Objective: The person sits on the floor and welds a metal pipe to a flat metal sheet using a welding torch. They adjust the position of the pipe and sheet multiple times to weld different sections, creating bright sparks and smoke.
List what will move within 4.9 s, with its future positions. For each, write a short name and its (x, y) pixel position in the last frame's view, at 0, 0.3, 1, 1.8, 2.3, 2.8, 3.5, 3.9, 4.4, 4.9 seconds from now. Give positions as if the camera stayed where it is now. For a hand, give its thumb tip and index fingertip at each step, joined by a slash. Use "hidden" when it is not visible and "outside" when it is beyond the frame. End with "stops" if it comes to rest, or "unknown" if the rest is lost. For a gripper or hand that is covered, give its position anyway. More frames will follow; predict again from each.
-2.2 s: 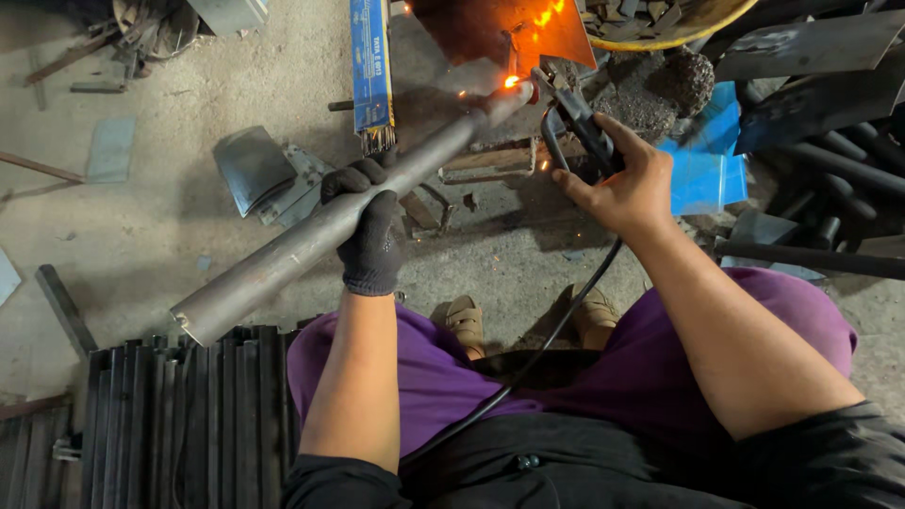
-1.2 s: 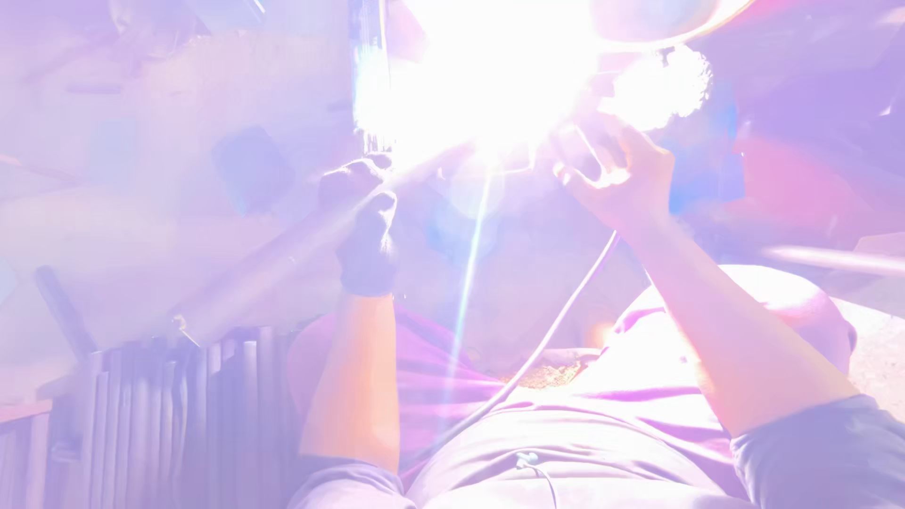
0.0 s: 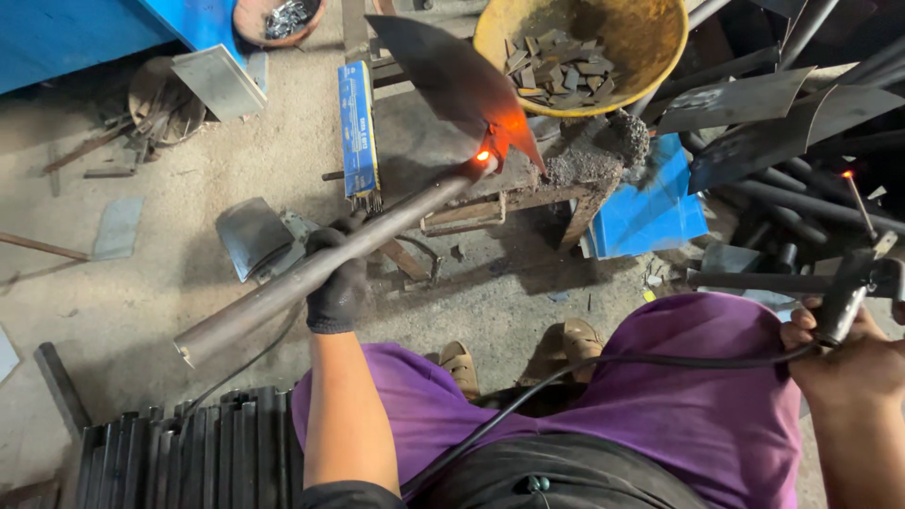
welding torch (electrode holder with cable): (846, 294) (700, 298) (480, 241) (494, 231) (497, 228) (497, 223) (497, 223) (497, 222) (497, 219) (488, 220)
left hand: (351, 264)/(337, 241) (312, 247)/(307, 237) (316, 234)/(323, 226) (314, 229)/(319, 224) (309, 228)/(313, 222) stops
right hand: (895, 311)/(836, 297) (703, 351)/(698, 282) (491, 270)/(484, 227) (503, 257)/(500, 218) (504, 253)/(504, 214) (503, 250)/(504, 211) (506, 251)/(505, 213) (507, 250)/(506, 212) (505, 247)/(506, 209) (498, 253)/(499, 217)

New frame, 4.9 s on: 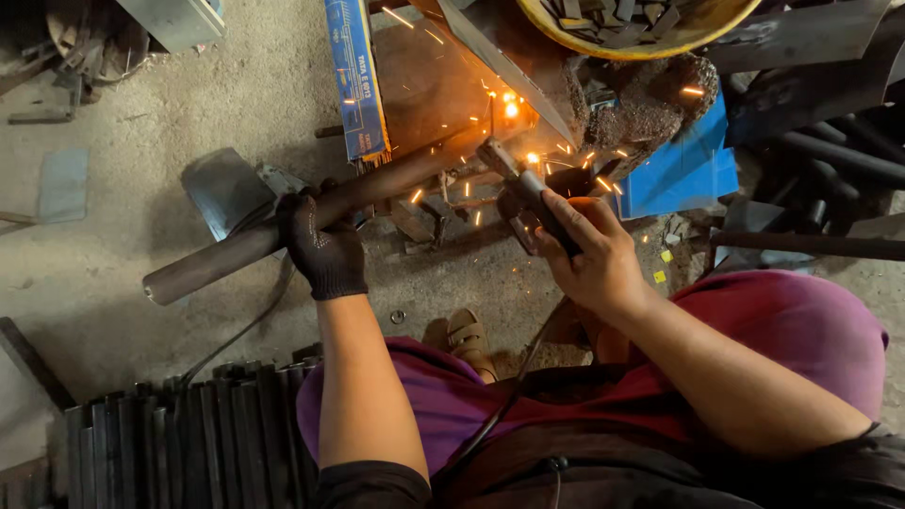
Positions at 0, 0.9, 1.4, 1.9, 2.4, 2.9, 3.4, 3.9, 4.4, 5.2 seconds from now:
metal pipe with attached sheet blade: (379, 184) (373, 216) (437, 169) (491, 200) (492, 205) (491, 194) (495, 195) (497, 191) stops
welding torch (electrode holder with cable): (532, 195) (586, 164) (584, 171) (583, 156) (518, 114) (508, 113) (503, 114) (502, 110) (509, 103) (510, 96)
left hand: (307, 204)/(297, 195) (345, 208)/(324, 209) (466, 173)/(450, 160) (552, 342)/(557, 335) (558, 352)/(559, 341) (560, 343)/(565, 337) (564, 341)/(567, 335) (567, 331)/(571, 323) stops
right hand: (542, 234)/(548, 193) (596, 204)/(603, 167) (594, 211)/(600, 175) (591, 194)/(597, 157) (527, 151)/(535, 111) (519, 147)/(526, 103) (513, 148)/(518, 105) (515, 146)/(517, 106) (518, 140)/(524, 98) (525, 134)/(528, 90)

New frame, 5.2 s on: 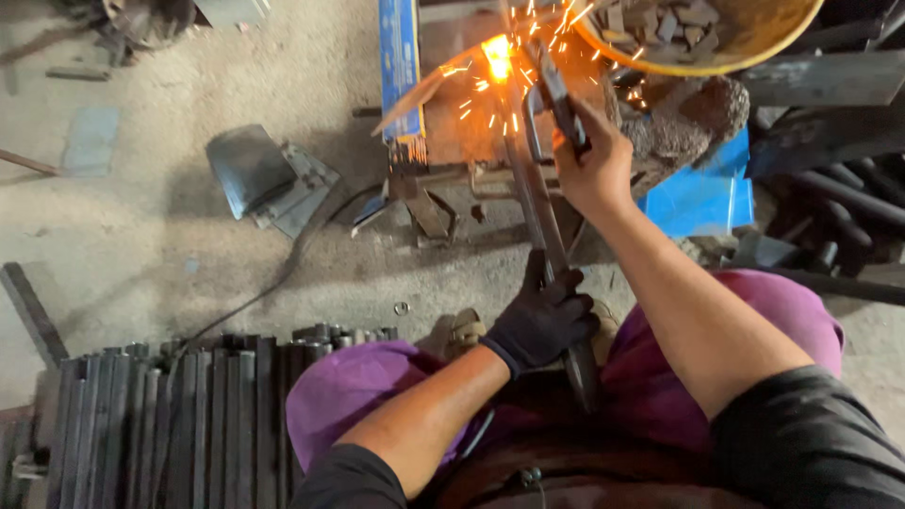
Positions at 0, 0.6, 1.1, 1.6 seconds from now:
metal pipe with attached sheet blade: (529, 184) (531, 180) (521, 174) (485, 153)
welding torch (electrode holder with cable): (554, 99) (552, 103) (610, 130) outside
left hand: (585, 330)/(587, 326) (583, 330)/(588, 326) (576, 316)/(588, 309) (513, 198)/(523, 172)
right hand: (563, 136)/(572, 94) (559, 140)/(566, 99) (616, 155)/(622, 112) outside

